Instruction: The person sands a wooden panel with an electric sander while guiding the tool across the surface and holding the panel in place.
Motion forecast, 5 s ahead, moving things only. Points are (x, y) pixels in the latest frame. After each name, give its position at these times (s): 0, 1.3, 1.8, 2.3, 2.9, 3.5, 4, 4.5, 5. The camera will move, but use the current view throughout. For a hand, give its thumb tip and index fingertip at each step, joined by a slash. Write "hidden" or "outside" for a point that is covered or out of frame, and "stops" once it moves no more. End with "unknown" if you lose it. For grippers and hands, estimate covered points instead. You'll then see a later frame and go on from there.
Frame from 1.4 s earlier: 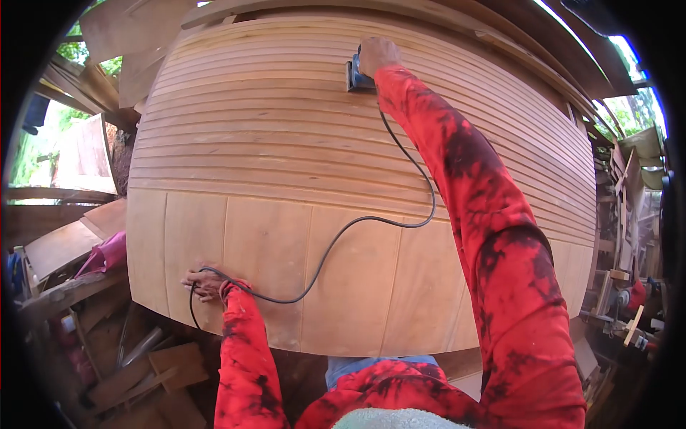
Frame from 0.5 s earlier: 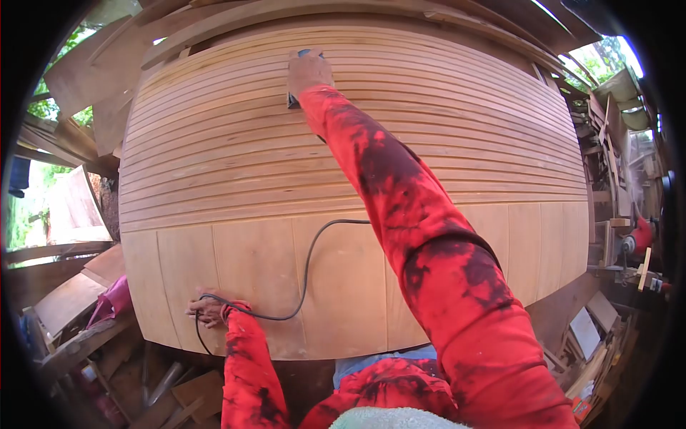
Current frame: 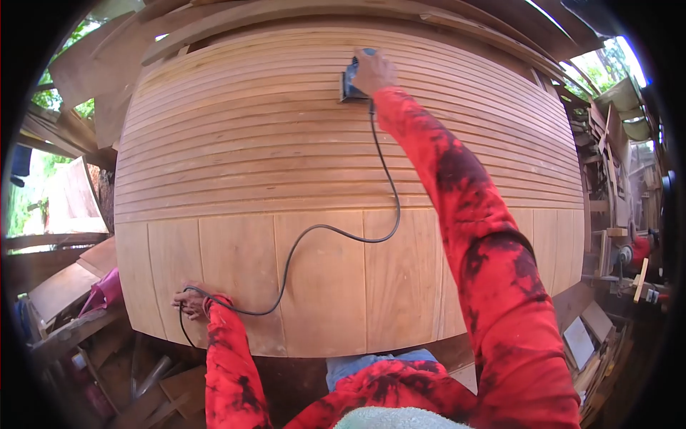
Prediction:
blue electric palm sander: (355, 82) (420, 91) (370, 84) (320, 79) (258, 83) (206, 95) (180, 106) (210, 93) (280, 80)
black power cord: (319, 226) (336, 220) (333, 219) (322, 217) (288, 211) (256, 216) (252, 243) (267, 230) (293, 223)
left hand: (181, 282)/(176, 297) (180, 283)/(175, 297) (180, 281)/(174, 295) (180, 279)/(172, 294) (182, 278)/(166, 299) (179, 277)/(162, 299) (181, 276)/(165, 295) stops
right hand: (355, 73)/(356, 50) (421, 91)/(426, 57) (369, 81)/(372, 47) (322, 77)/(325, 42) (254, 80)/(260, 47) (203, 93)/(205, 61) (177, 100)/(176, 71) (210, 91)/(210, 62) (280, 80)/(282, 44)

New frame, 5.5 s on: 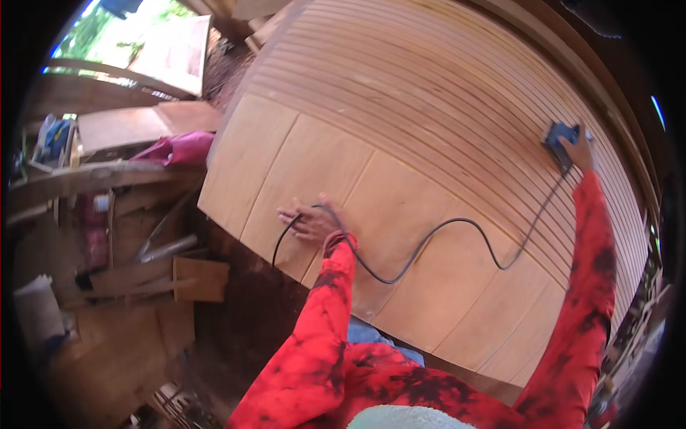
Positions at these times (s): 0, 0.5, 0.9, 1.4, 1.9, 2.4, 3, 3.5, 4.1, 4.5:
blue electric palm sander: (562, 142) (573, 157) (560, 137) (513, 90) (476, 59) (441, 41) (395, 22) (364, 12) (385, 16) (441, 36)
black power cord: (456, 220) (442, 221) (404, 225) (367, 127) (368, 129) (362, 123) (350, 117) (340, 112) (340, 114) (348, 116)
left hand: (318, 195)/(292, 200) (317, 195)/(289, 199) (234, 182)/(198, 195) (216, 149)/(207, 158) stops
right hand: (563, 135)/(579, 114) (576, 147)/(592, 128) (558, 128)/(577, 113) (510, 85)/(535, 62) (473, 56)/(496, 32) (440, 36)/(461, 11) (395, 19)/outside (364, 9)/outside (383, 12)/outside (441, 31)/(459, 7)

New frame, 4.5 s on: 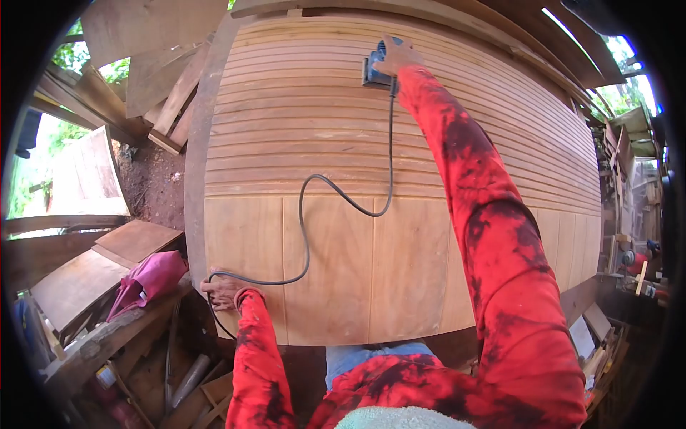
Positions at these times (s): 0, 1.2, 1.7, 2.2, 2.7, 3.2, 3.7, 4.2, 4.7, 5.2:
blue electric palm sander: (376, 68) (404, 82) (381, 80) (382, 79) (383, 76) (288, 75) (230, 80) (222, 86) (299, 77) (395, 82)
black power cord: (316, 176) (331, 180) (324, 181) (325, 181) (328, 181) (292, 182) (257, 195) (250, 191) (263, 189) (300, 169)
right hand: (376, 63)/(384, 32) (403, 81)/(409, 48) (382, 77)/(388, 45) (383, 77)/(388, 46) (385, 73)/(389, 43) (285, 66)/(291, 40) (224, 72)/(231, 49) (209, 79)/(216, 52) (296, 67)/(301, 38) (394, 73)/(404, 46)

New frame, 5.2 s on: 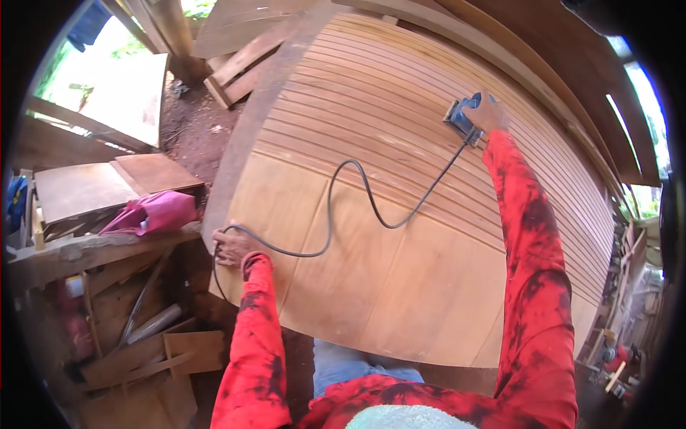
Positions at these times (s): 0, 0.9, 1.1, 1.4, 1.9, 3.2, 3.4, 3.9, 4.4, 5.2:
blue electric palm sander: (464, 116) (435, 94) (412, 82) (372, 63) (331, 51) (306, 50) (333, 56) (294, 59) (339, 67) (457, 117)
black power cord: (352, 162) (348, 161) (342, 161) (322, 162) (302, 164) (293, 167) (292, 166) (282, 172) (288, 164) (328, 144)
right hand: (467, 108)/(483, 87) (437, 86)/(453, 70) (411, 72)/(430, 55) (368, 56)/(388, 38) (326, 43)/(343, 24) (302, 41)/(315, 23) (327, 46)/(341, 28) (292, 52)/(305, 31) (337, 64)/(354, 42) (457, 113)/(475, 86)

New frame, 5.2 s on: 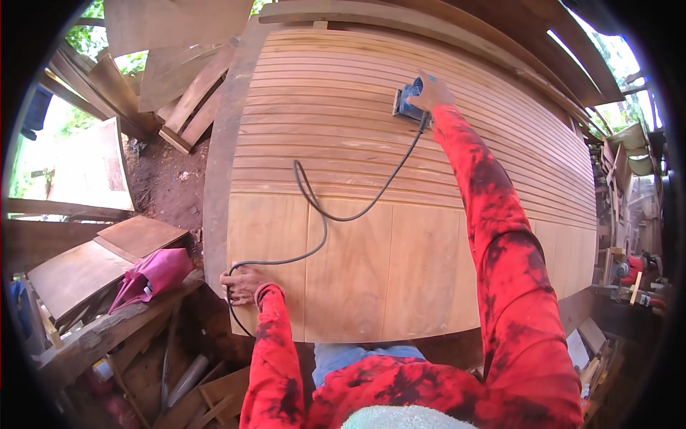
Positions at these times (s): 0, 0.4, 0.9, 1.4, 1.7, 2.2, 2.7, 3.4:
blue electric palm sander: (409, 102) (408, 98) (368, 88) (334, 85) (322, 86) (401, 97) (464, 117) (489, 129)
black power cord: (298, 164) (318, 161) (285, 170) (275, 178) (273, 179) (286, 168) (342, 156) (382, 158)
left hand: (234, 265)/(226, 276) (234, 264)/(226, 276) (234, 266)/(226, 276) (234, 265)/(224, 275) (235, 265)/(225, 276) (234, 264)/(225, 276) (234, 264)/(224, 275) (275, 282)/(264, 280)
right hand: (408, 99)/(419, 68) (409, 98)/(415, 66) (370, 87)/(373, 57) (333, 84)/(337, 53) (328, 77)/(330, 53) (401, 95)/(408, 66) (465, 114)/(474, 87) (491, 125)/(499, 101)

